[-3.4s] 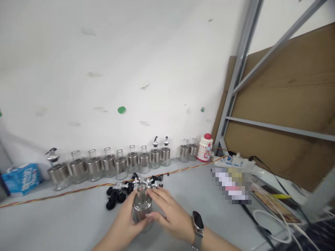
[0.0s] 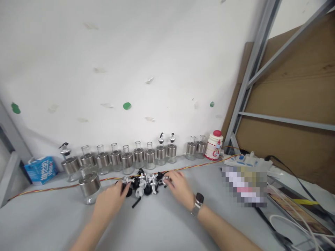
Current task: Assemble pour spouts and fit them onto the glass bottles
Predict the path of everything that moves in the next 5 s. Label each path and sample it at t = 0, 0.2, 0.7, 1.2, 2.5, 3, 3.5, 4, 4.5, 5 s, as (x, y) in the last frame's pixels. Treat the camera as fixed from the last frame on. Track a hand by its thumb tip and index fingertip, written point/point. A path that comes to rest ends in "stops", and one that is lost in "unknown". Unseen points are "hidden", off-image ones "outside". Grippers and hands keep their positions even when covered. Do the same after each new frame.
silver pour spout body: hidden hidden hidden hidden (159, 179) (155, 184) (152, 188) (150, 194) (150, 197) (150, 199)
black spout stopper: hidden hidden hidden hidden (136, 183) (138, 185) (144, 188) (143, 193) (143, 196) (145, 198)
left hand: (128, 185)/(121, 192) (129, 188)/(124, 187) (129, 190)/(128, 186) (132, 182)/(130, 186) (141, 181)/(141, 180) (137, 179)/(142, 180) (143, 184)/(145, 188) (143, 186)/(141, 194) (143, 189)/(146, 189) (143, 191)/(148, 197)
right hand: (164, 180)/(164, 180) (162, 189)/(157, 190) (161, 191)/(156, 193) (160, 192)/(156, 194) (166, 175)/(164, 179) (157, 185)/(160, 185) (153, 189)/(157, 191) (152, 196)/(153, 197) (153, 201)/(152, 204) (153, 204)/(154, 212)

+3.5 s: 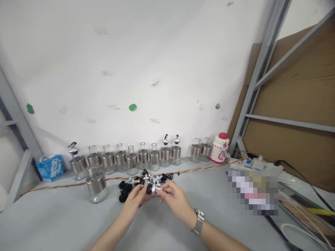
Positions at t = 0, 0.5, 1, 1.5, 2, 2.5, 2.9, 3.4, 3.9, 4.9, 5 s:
silver pour spout body: (157, 189) (155, 196) (155, 198) (155, 201) (153, 198) (153, 200) (153, 200) (153, 198) (154, 201) (160, 193) (159, 195)
black spout stopper: (149, 189) (148, 194) (148, 197) (150, 199) (149, 198) (148, 198) (148, 198) (148, 197) (150, 201) (155, 194) (155, 197)
left hand: (148, 186)/(150, 189) (148, 187)/(146, 196) (147, 190)/(151, 190) (148, 192)/(153, 199) (149, 192)/(152, 199) (148, 192)/(151, 199) (149, 192)/(151, 199) (147, 192)/(149, 200) (149, 195)/(151, 204) (152, 193)/(152, 205) (153, 196)/(153, 205)
right hand: (158, 191)/(162, 192) (157, 198)/(158, 198) (158, 203)/(157, 205) (158, 206)/(159, 214) (161, 202)/(155, 196) (157, 206)/(155, 201) (155, 209)/(155, 203) (154, 200)/(154, 212) (154, 204)/(159, 215) unknown

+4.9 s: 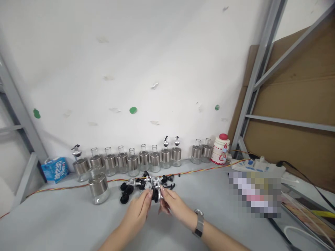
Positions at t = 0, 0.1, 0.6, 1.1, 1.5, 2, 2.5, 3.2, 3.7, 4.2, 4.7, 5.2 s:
silver pour spout body: (160, 195) (159, 197) (160, 198) (154, 194) (154, 195) (154, 196) (154, 196) (155, 197) (155, 197) (155, 197) (155, 196) (153, 191)
black spout stopper: (155, 195) (155, 198) (157, 200) (147, 196) (148, 198) (148, 198) (147, 199) (148, 200) (148, 201) (148, 201) (149, 200) (150, 203)
left hand: (152, 195)/(152, 206) (153, 197)/(153, 206) (158, 199)/(159, 205) (154, 198)/(155, 188) (157, 200)/(156, 191) (157, 200)/(156, 192) (158, 202)/(156, 194) (157, 203)/(156, 194) (158, 203)/(156, 194) (158, 204)/(156, 195) (157, 202)/(156, 193) (155, 194)/(156, 194)

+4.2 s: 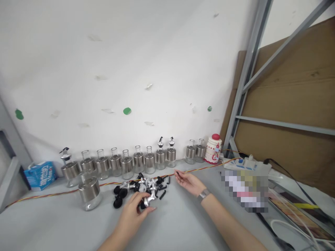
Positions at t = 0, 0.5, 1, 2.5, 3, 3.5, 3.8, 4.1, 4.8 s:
silver pour spout body: (150, 199) (149, 199) (147, 193) (148, 205) (148, 205) (146, 195) (139, 201) (135, 198) (140, 199)
black spout stopper: (143, 204) (143, 203) (144, 206) hidden hidden hidden (136, 207) (133, 205) (137, 205)
tiny black spout cap: (176, 172) (170, 177) hidden hidden hidden hidden hidden hidden hidden
left hand: (152, 206)/(151, 197) (152, 204)/(151, 196) (149, 196)/(150, 197) (149, 217)/(154, 204) (151, 211)/(156, 205) (148, 196)/(148, 196) (141, 188)/(141, 203) (135, 183)/(137, 198) (143, 188)/(144, 194)
right hand: (178, 175)/(177, 172) (173, 173)/(173, 173) (158, 195)/(154, 194) (153, 200)/(147, 199) (154, 204)/(148, 202) (155, 203)/(146, 188) (156, 200)/(148, 187) (157, 197)/(150, 187) (165, 194)/(164, 195)

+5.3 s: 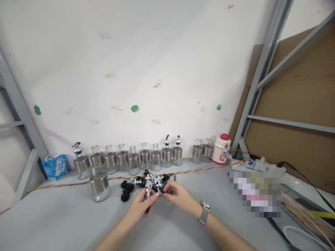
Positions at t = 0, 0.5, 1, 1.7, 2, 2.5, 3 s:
silver pour spout body: (148, 193) (150, 203) (153, 204) (156, 209) stops
black spout stopper: (146, 206) (148, 212) (149, 212) (151, 213) stops
black spout lever: (162, 192) (158, 201) (161, 194) (161, 205) (160, 203) (159, 198) (160, 198)
left hand: (158, 193)/(154, 196) (156, 192)/(153, 200) (157, 196)/(160, 200) (164, 210)/(167, 210) (163, 207)/(167, 209) (159, 198)/(163, 207) (159, 196)/(161, 206)
right hand: (163, 195)/(164, 194) (158, 200)/(161, 205) (167, 194)/(168, 197) (166, 200)/(168, 205) (165, 199)/(167, 203) (161, 194)/(165, 194) (161, 194)/(163, 194)

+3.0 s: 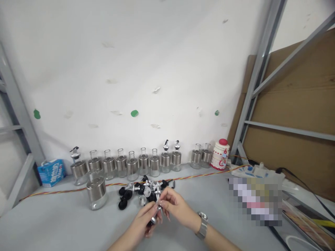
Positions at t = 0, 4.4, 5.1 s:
glass bottle with steel sleeve: (97, 191) (105, 208) (146, 224)
silver pour spout body: (156, 217) (101, 177) (146, 188)
black spout lever: (159, 206) (99, 172) (145, 180)
left hand: (158, 204)/(160, 214) (106, 176)/(110, 176) (151, 190)/(155, 189)

